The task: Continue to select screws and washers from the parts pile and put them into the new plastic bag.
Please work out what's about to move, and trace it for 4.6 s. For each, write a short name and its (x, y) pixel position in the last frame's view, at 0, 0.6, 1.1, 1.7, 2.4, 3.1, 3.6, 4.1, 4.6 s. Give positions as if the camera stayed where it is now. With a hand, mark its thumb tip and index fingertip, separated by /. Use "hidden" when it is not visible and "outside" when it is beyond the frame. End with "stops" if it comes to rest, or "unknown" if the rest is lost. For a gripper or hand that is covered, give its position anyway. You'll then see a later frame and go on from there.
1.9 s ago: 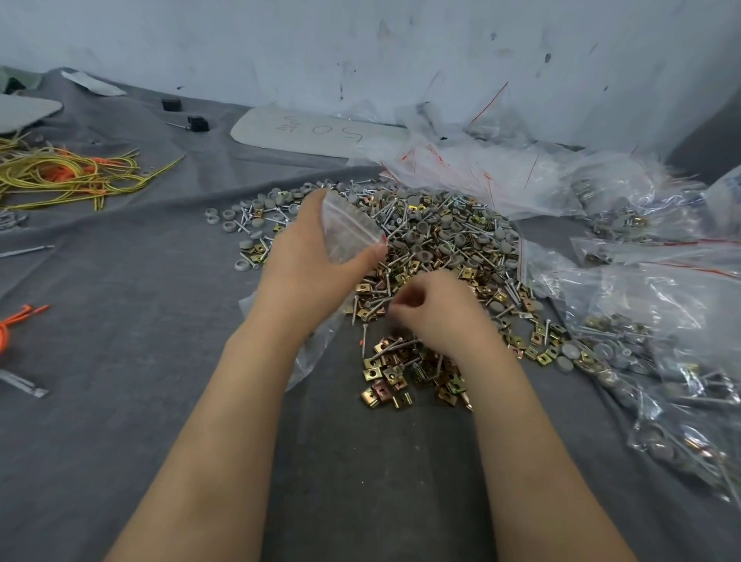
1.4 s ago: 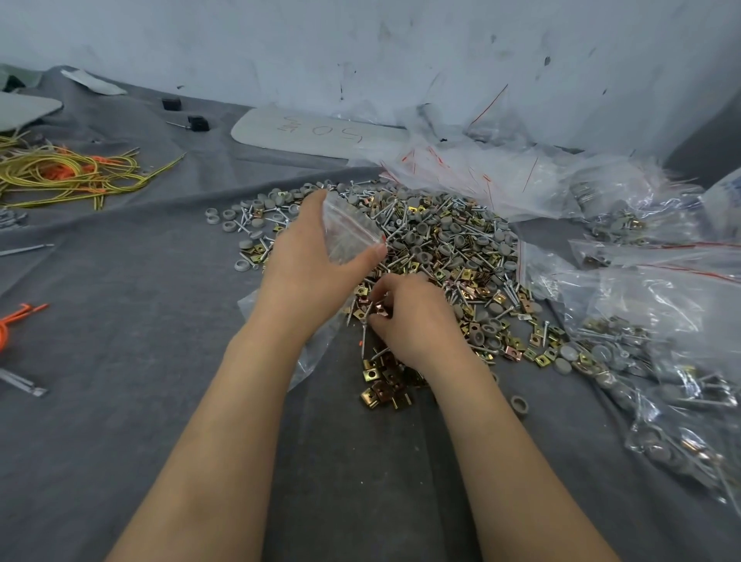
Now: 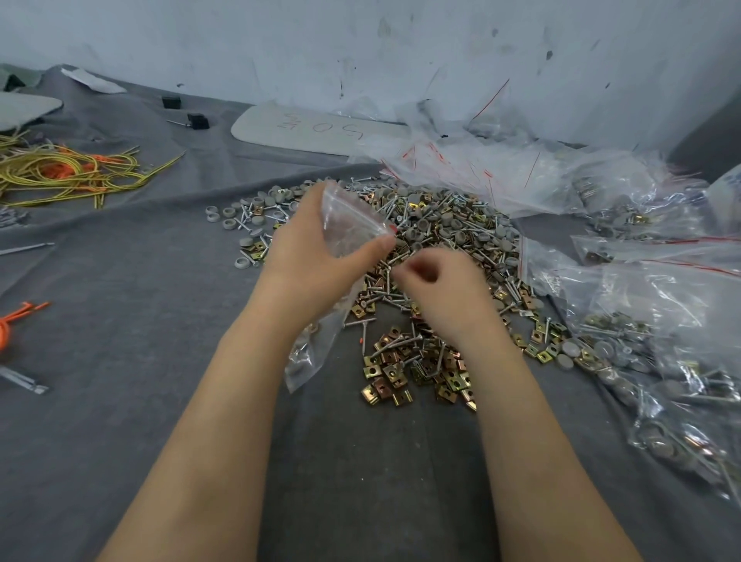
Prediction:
clear zip bag with red seal, holding parts: (332, 280) (329, 279) (337, 287) (326, 279) (349, 286) (339, 285) (341, 286) (356, 295) (364, 298)
left hand: (400, 242)/(344, 180) (388, 234)/(344, 192) (404, 249)/(353, 190) (380, 232)/(337, 188) (419, 272)/(377, 195) (400, 247)/(343, 183) (404, 248)/(354, 191) (454, 266)/(434, 183) (381, 239)/(380, 235)
right hand: (390, 262)/(389, 272) (361, 300)/(361, 296) (408, 240)/(402, 232) (339, 313)/(344, 317) (422, 215)/(406, 225) (401, 281)/(404, 274) (416, 269)/(417, 273) (436, 229)/(432, 221) (453, 237)/(457, 235)

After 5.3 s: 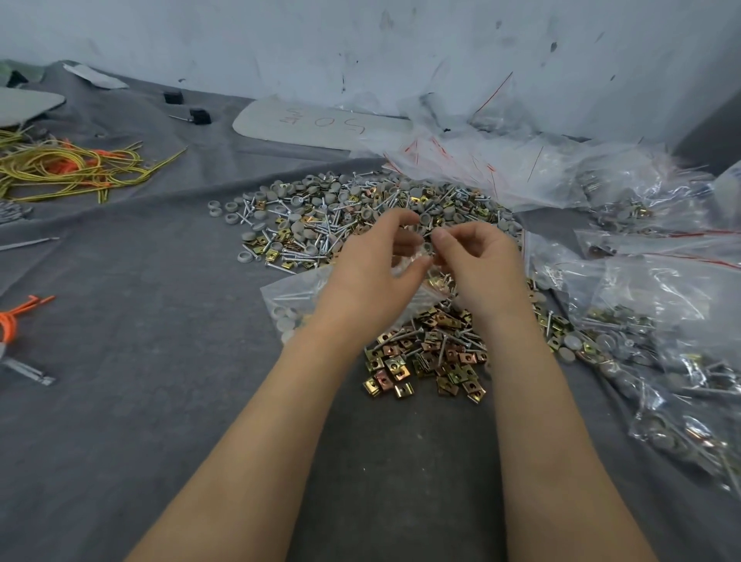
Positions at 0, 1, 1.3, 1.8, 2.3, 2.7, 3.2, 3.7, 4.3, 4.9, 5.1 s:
clear zip bag with red seal, holding parts: (347, 295) (280, 214) (338, 264) (353, 281) stops
left hand: (431, 259)/(422, 218) (321, 138)/(245, 107) (415, 258)/(373, 191) (431, 289)/(397, 211) (431, 273)/(387, 197) (428, 272)/(381, 194) (437, 290)/(397, 208) (426, 267)/(379, 197) (431, 282)/(391, 206) stops
right hand: (433, 230)/(435, 239) (404, 298)/(408, 287) (403, 292)/(408, 297) (408, 227)/(404, 229) (389, 305)/(395, 303) (406, 298)/(401, 298) (422, 236)/(431, 233) (397, 304)/(413, 307) (416, 220)/(400, 247) (413, 279)/(420, 284) (394, 306)/(402, 307)

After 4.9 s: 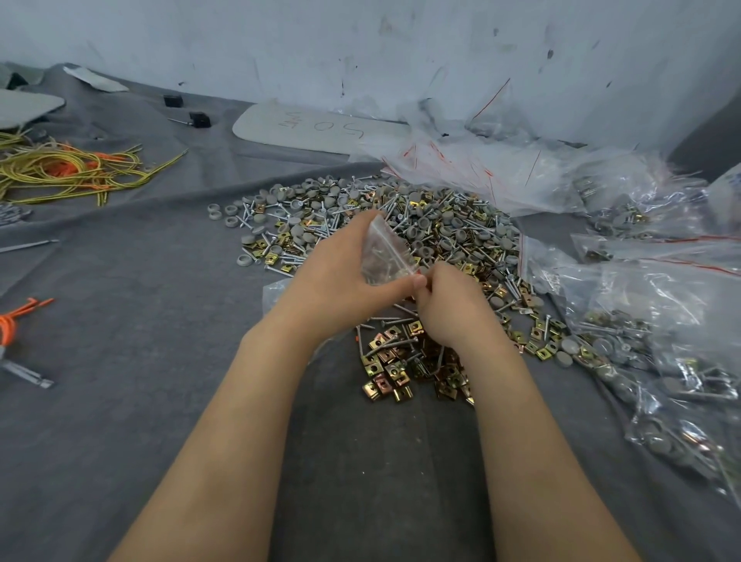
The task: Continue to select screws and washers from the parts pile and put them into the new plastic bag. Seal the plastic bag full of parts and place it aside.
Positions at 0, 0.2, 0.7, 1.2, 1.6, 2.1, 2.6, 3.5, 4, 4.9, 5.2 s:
clear zip bag with red seal, holding parts: (350, 282) (349, 282) (351, 283) (347, 280) (349, 283) (344, 282) (350, 283) (413, 242) (384, 245) (375, 248) (385, 236)
left hand: (427, 281)/(385, 207) (427, 281)/(385, 207) (434, 290)/(396, 215) (424, 277)/(378, 204) (428, 285)/(387, 212) (422, 270)/(378, 204) (433, 282)/(386, 211) (375, 160)/(373, 163) (388, 159)/(394, 159) (367, 166)/(372, 174) (341, 136)/(340, 150)
right hand: (411, 283)/(418, 287) (392, 310)/(401, 311) (402, 238)/(397, 244) (393, 319)/(397, 320) (429, 238)/(428, 238) (382, 308)/(395, 309) (418, 233)/(410, 238) (473, 167)/(474, 143) (396, 168)/(382, 162) (369, 173)/(371, 181) (448, 198)/(437, 207)

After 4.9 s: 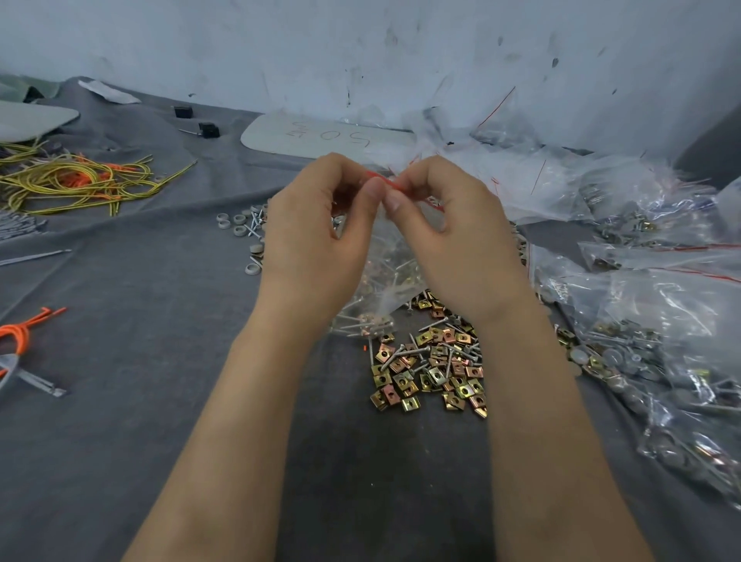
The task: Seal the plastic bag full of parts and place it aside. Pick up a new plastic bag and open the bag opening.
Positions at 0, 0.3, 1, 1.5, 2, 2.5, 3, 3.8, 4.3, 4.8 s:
clear zip bag with red seal, holding parts: (382, 257) (394, 244) (578, 234) (686, 328) (681, 323) stops
clear zip bag with red seal: hidden hidden hidden hidden hidden hidden (489, 178) (476, 148) (377, 205) (362, 213)
left hand: (376, 179)/(381, 187) (351, 150)/(350, 164) (631, 108)/(618, 87) (715, 226)/(716, 270) (501, 209)/(506, 206) (468, 181)/(478, 179) (480, 167)/(480, 172) (477, 110)/(479, 134) (406, 240)/(415, 229) (396, 258)/(400, 260)
right hand: (378, 186)/(380, 194) (457, 210)/(445, 219) (602, 159)/(603, 175) (711, 250)/outside (485, 226)/(482, 227) (505, 199)/(502, 202) (489, 203)/(498, 217) (491, 132)/(476, 125) (412, 241)/(405, 216) (401, 249)/(394, 245)

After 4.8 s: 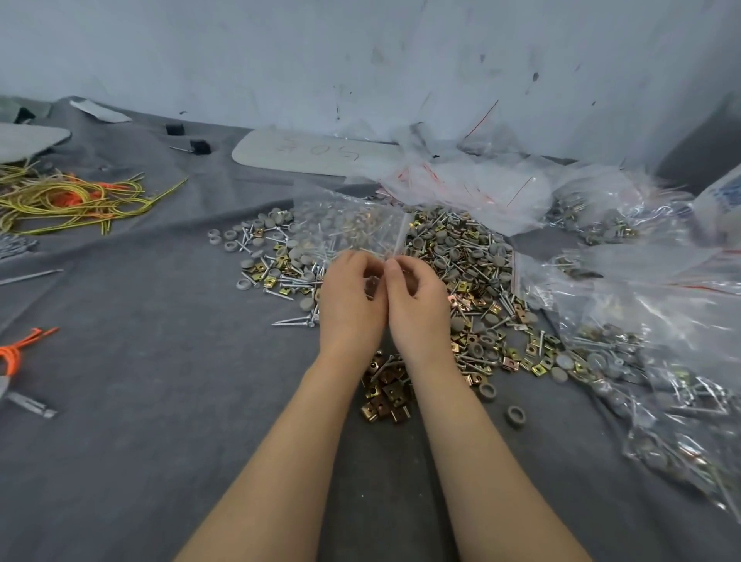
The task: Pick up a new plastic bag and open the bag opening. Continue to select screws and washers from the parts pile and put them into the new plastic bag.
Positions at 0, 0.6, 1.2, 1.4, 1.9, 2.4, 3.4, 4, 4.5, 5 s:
clear zip bag with red seal: (350, 228) (360, 228) (361, 235) (351, 241) (385, 240) (375, 243) (331, 333) (314, 334) stops
left hand: (384, 271)/(388, 273) (394, 275)/(398, 277) (394, 273)/(397, 280) (390, 268)/(393, 276) (380, 254)/(375, 257) (351, 251)/(355, 238) (425, 334)/(375, 238) (416, 328)/(376, 253) (414, 328)/(376, 254) (420, 331)/(381, 258)
right hand: (388, 262)/(382, 258) (392, 254)/(382, 258) (397, 264)/(383, 266) (400, 261)/(381, 268) (413, 267)/(401, 286) (418, 259)/(416, 260) (385, 287)/(377, 308) (420, 311)/(430, 301) (443, 314)/(434, 312) (443, 284)/(433, 273)

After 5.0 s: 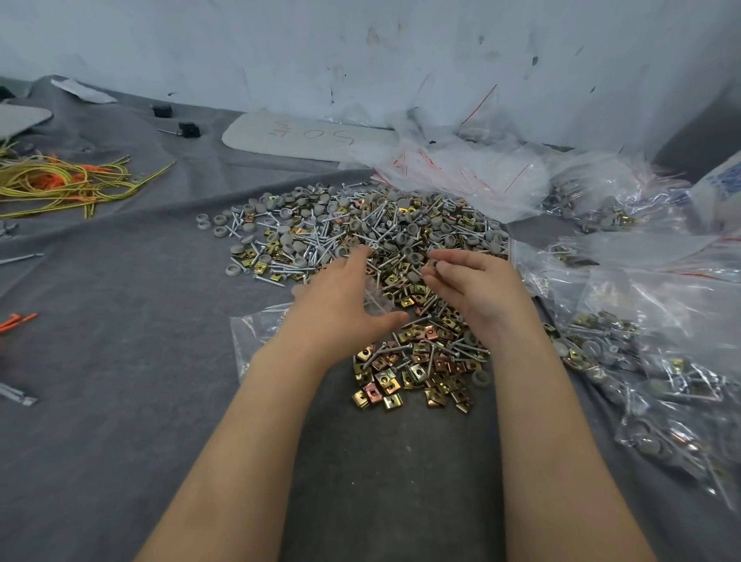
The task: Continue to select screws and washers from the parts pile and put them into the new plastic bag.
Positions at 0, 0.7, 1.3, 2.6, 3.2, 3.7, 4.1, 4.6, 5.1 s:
right hand: (436, 269)/(427, 258) (416, 281)/(418, 273) (414, 284)/(420, 277) (423, 262)/(419, 271) (400, 284)/(400, 280) (385, 279)/(380, 274) (410, 296)/(414, 290) (414, 291)/(418, 293) (415, 274)/(410, 268)

